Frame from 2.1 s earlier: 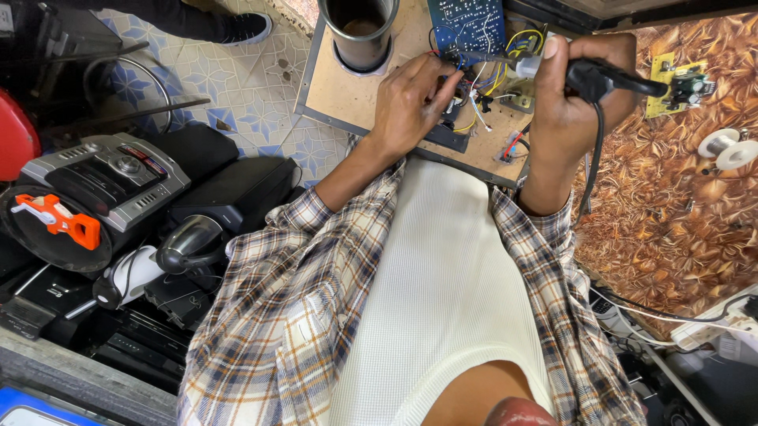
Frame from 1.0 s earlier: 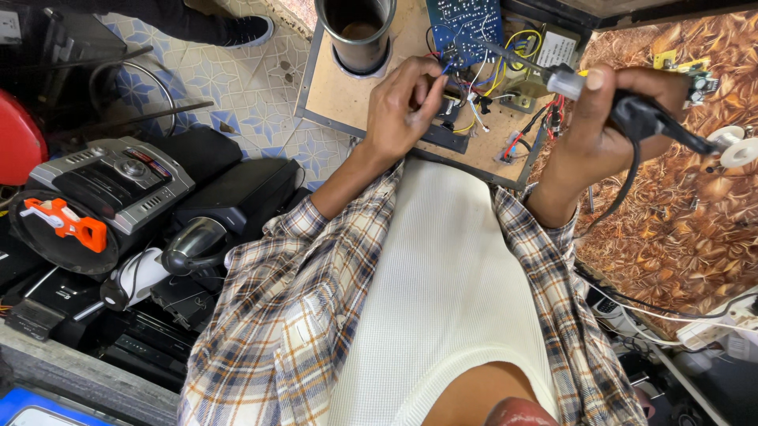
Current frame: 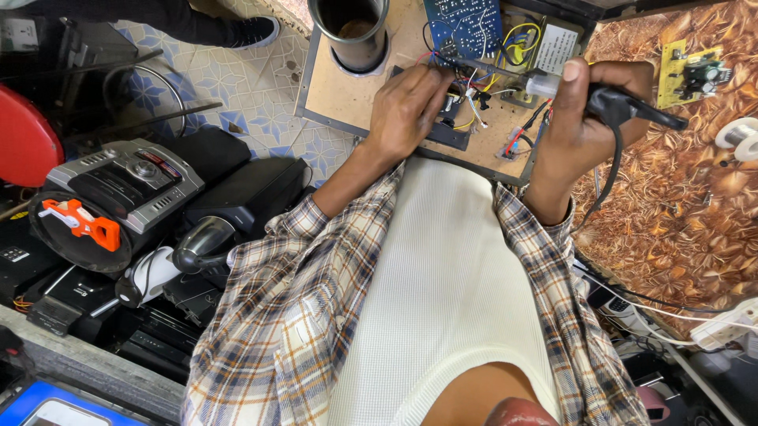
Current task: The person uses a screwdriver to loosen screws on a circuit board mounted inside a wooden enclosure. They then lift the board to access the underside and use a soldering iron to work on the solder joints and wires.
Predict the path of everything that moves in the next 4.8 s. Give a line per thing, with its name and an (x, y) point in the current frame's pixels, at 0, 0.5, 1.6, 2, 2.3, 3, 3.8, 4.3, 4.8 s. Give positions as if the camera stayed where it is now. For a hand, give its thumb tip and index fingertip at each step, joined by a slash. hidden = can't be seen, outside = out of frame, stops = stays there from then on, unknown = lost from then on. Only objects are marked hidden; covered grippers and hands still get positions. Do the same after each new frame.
soldering iron with black handle: (587, 96) (579, 88) (575, 87) (568, 84) (567, 78) (569, 79) (616, 107) (585, 103) (584, 99)
left hand: (449, 79)/(445, 82) (447, 80)/(448, 81) (442, 84)/(443, 89) (442, 83)/(447, 84) (444, 85)/(446, 86) (443, 84)/(438, 96) stops
right hand: (582, 61)/(587, 82) (574, 53)/(580, 75) (566, 52)/(574, 74) (560, 47)/(566, 73) (554, 38)/(566, 67) (557, 40)/(566, 68) (623, 74)/(621, 89) (583, 68)/(583, 93) (581, 59)/(580, 87)

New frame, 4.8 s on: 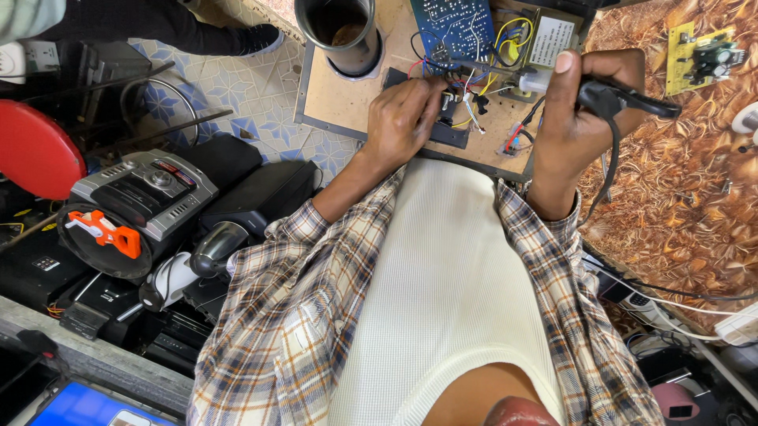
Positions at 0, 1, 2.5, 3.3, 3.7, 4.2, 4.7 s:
soldering iron with black handle: (578, 91) (566, 94) (545, 104) (621, 126) (623, 127) (633, 129) (634, 125)
thin red wire: (416, 67) (416, 69) (420, 72) (427, 86) (412, 79) (428, 83) (426, 86)
left hand: (438, 87)/(432, 100) (439, 89)/(436, 94) (442, 89)/(430, 104) (426, 108)/(414, 126) (428, 105)/(416, 117) (412, 63)/(407, 27) (408, 89)/(416, 88)
right hand: (572, 51)/(575, 79) (557, 60)/(563, 85) (522, 77)/(540, 87) (623, 99)/(627, 114) (628, 101)/(628, 113) (641, 103)/(641, 112) (645, 101)/(643, 110)

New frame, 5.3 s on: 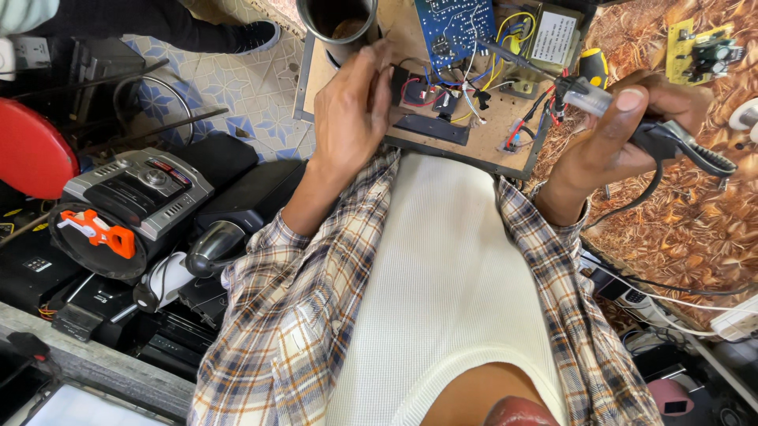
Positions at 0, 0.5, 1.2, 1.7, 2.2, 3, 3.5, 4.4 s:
soldering iron with black handle: (631, 122) (585, 109) (583, 109) (573, 96) (568, 90) (562, 96) (557, 97) (553, 91)
left hand: (387, 74)/(396, 56) (443, 90)/(458, 70) (445, 87)/(460, 77) stops
right hand: (640, 94)/(641, 105) (556, 115)/(586, 92) (566, 102)/(584, 88) (557, 80)/(571, 79) (551, 74)/(567, 75) (551, 80)/(554, 81) (541, 80)/(553, 80) (536, 75)/(546, 78)

